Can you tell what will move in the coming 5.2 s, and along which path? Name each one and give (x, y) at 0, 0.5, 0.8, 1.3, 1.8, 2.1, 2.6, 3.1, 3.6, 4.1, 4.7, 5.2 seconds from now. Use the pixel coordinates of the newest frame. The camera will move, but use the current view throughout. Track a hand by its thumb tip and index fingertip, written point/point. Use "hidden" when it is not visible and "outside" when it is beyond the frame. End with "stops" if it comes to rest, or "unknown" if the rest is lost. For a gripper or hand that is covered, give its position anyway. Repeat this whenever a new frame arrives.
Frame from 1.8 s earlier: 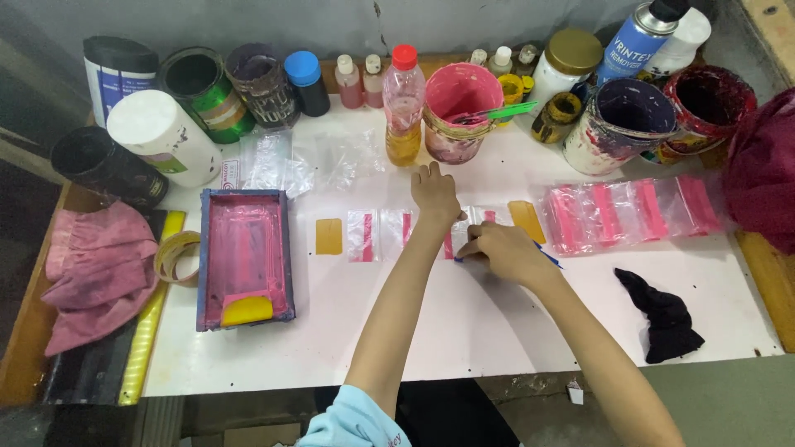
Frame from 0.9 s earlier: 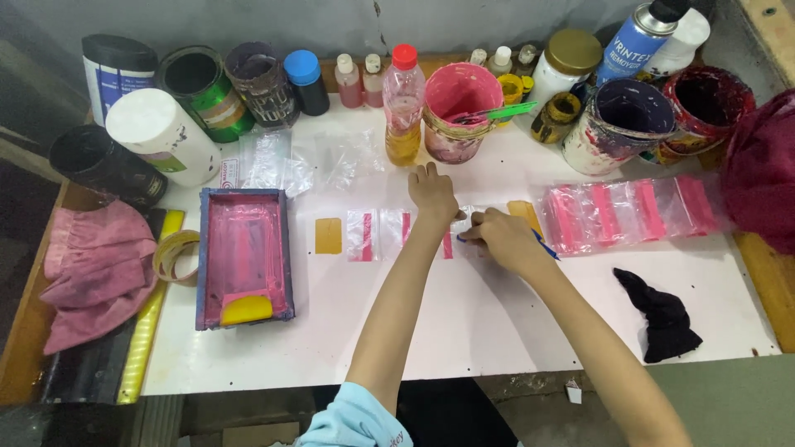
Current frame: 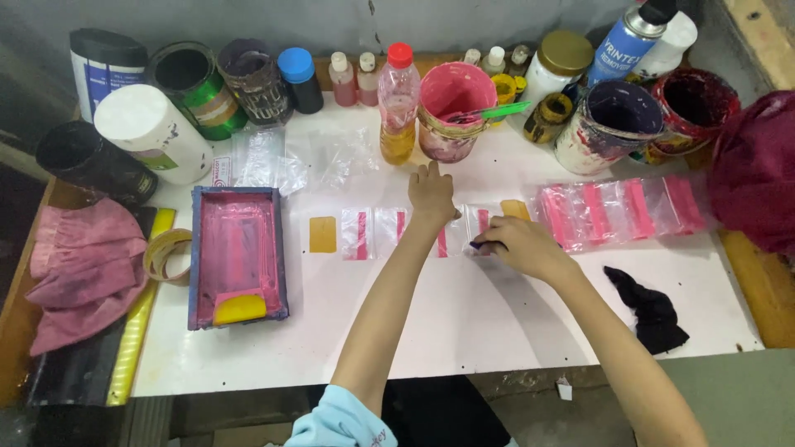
blue cloth: (482, 245) (554, 253) (480, 255) (555, 262) (517, 228) (515, 237) (588, 253) (584, 250) (517, 243) (527, 232) (511, 233) (509, 232)
left hand: (459, 214)/(446, 183) (471, 217)/(453, 188) (470, 219)/(451, 189) (466, 218)/(448, 191) (475, 201)/(459, 195) (498, 208)/(484, 197) (497, 211)/(483, 179) (495, 210)/(480, 178) (486, 199)/(480, 178) (489, 201)/(479, 178) (484, 194)/(479, 176) (491, 210)/(480, 182)
right hand: (484, 249)/(477, 248) (477, 254)/(478, 255) (491, 255)/(476, 258) (482, 256)/(479, 257) (517, 231)/(509, 226) (505, 242)/(501, 238) (509, 260)/(503, 257) (507, 255)/(501, 251) (511, 251)/(504, 247) (516, 238)/(510, 233) (516, 239)/(505, 236) (513, 239)/(501, 233)

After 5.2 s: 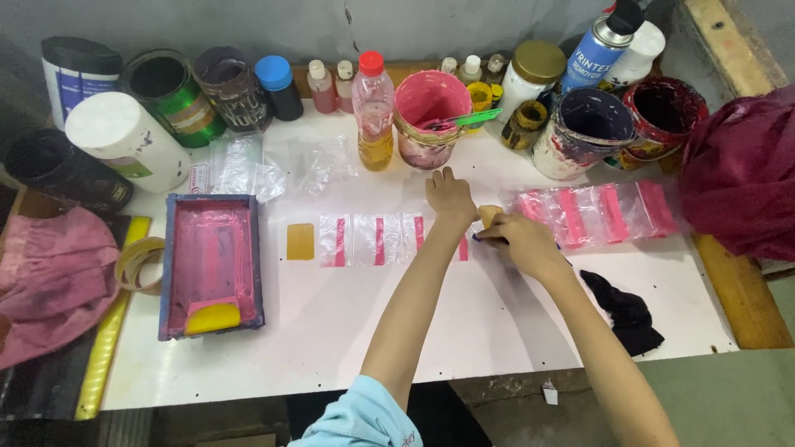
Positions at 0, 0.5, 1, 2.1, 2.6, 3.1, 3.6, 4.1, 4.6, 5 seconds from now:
blue cloth: (484, 238) (486, 253) (561, 263) (523, 235) (391, 202) (369, 188) (369, 182) (369, 181) (378, 174) (370, 181)
left hand: (468, 216)/(458, 189) (470, 217)/(456, 188) (469, 216)/(454, 187) (309, 235)/(311, 229) (298, 261)/(314, 249) stops
right hand: (489, 245)/(477, 240) (502, 258)/(483, 256) (487, 257)/(479, 256) (449, 217)/(443, 212) (326, 228)/(327, 228) (320, 223)/(330, 230) (326, 230)/(327, 226) (323, 226)/(330, 222) (325, 214)/(326, 208) (328, 223)/(326, 222)

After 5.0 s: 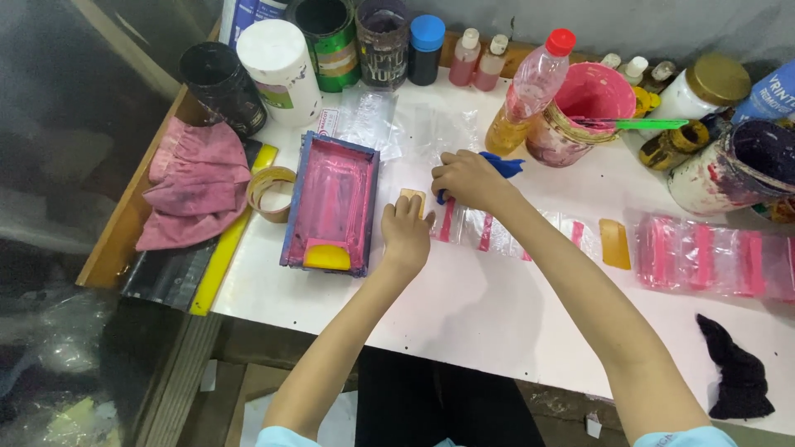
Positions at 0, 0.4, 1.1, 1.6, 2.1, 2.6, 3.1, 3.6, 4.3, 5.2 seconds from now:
blue cloth: (502, 165) (512, 164) (445, 219) (493, 240) (439, 225) (467, 242) (444, 239) (462, 242) (459, 316) (459, 316)
left hand: (419, 230)/(432, 216) (420, 229)/(431, 215) (437, 203)/(432, 189) (420, 198)/(417, 177) (423, 203)/(416, 176) (424, 205)/(413, 175) (423, 204)/(413, 177) (427, 206)/(414, 175) (426, 195)/(418, 186) (433, 185)/(428, 185)
right hand: (445, 197)/(445, 195) (444, 183)/(448, 176) (438, 227)/(436, 217) (433, 239)/(435, 228) (439, 227)/(435, 222) (434, 219)/(434, 216) (434, 231)/(436, 228) (438, 221)/(437, 219) (484, 296)/(474, 284) (605, 225)/(605, 221)

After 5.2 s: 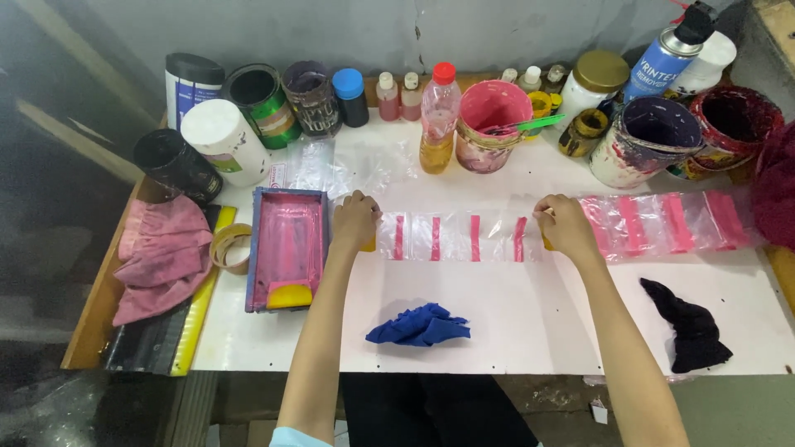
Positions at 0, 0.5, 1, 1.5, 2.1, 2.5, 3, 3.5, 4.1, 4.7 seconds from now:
plastic bag strip with pink stripes: (457, 237) (462, 234) (568, 205) (639, 228) (639, 224) (639, 226) (657, 225) (657, 225) (662, 226) (665, 224)
left hand: (378, 212)/(375, 213) (384, 208)/(380, 208) (473, 187)/(467, 191) (563, 212)/(559, 212) (569, 204)/(566, 203) (570, 201)/(573, 191) (549, 247)/(576, 246) (533, 277)/(545, 270) (608, 260)/(598, 240) (581, 252)/(583, 247)
right hand: (536, 217)/(536, 213) (550, 213)/(549, 210) (697, 202)/(697, 199) (746, 197)/(738, 194) (755, 192)/(749, 190) (738, 198)/(736, 195) (639, 249)/(634, 239) (601, 267)/(613, 260) (628, 245)/(627, 242) (639, 241)/(637, 238)

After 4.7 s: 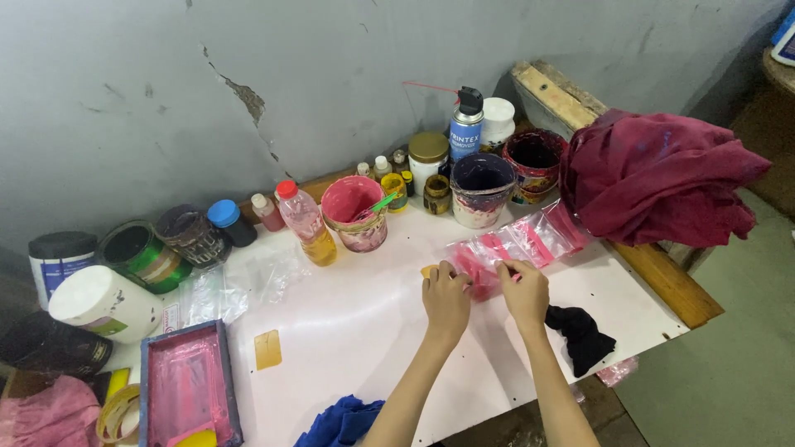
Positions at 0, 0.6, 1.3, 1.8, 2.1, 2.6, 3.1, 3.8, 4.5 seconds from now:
blue cloth: (340, 423) (340, 423) (319, 391) (300, 380) (314, 390) (343, 376) (308, 313) (313, 369) (304, 425)
left hand: (467, 291)/(466, 286) (415, 356)/(397, 342) (308, 404)/(314, 383) (275, 388)/(290, 383) (254, 392)/(274, 407) (282, 400)/(272, 387) (172, 431)/(157, 419) (216, 397)/(212, 382) (324, 430)/(309, 393)
right hand: (499, 268)/(499, 265) (471, 310)/(471, 310) (341, 383)/(333, 381) (342, 363)/(328, 353) (374, 328)/(381, 353) (322, 406)/(313, 370) (283, 340)/(272, 324) (289, 412)/(268, 390) (281, 288)/(274, 266)

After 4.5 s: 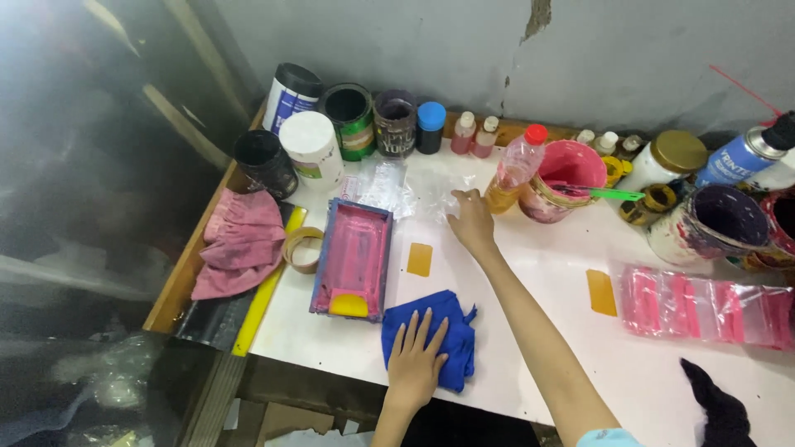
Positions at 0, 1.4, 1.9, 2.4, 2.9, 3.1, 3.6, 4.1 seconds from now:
blue cloth: (430, 338) (408, 343) stops
clear unprinted plastic bag strip: (437, 195) (460, 221) (514, 270) (514, 272) stops
left hand: (448, 353)/(446, 318) (440, 302)/(407, 261) (446, 264)/(450, 263) (452, 261)/(429, 255) (438, 273)/(435, 278) (436, 275)/(432, 278) (435, 272)/(432, 275) (442, 276)/(434, 279)
right hand: (451, 215)/(453, 192) (480, 259)/(474, 260) (571, 308)/(571, 308) (578, 315)/(579, 313) (570, 312)/(569, 309) (568, 308)/(568, 303) (593, 300)/(591, 288) (575, 310)/(576, 297)

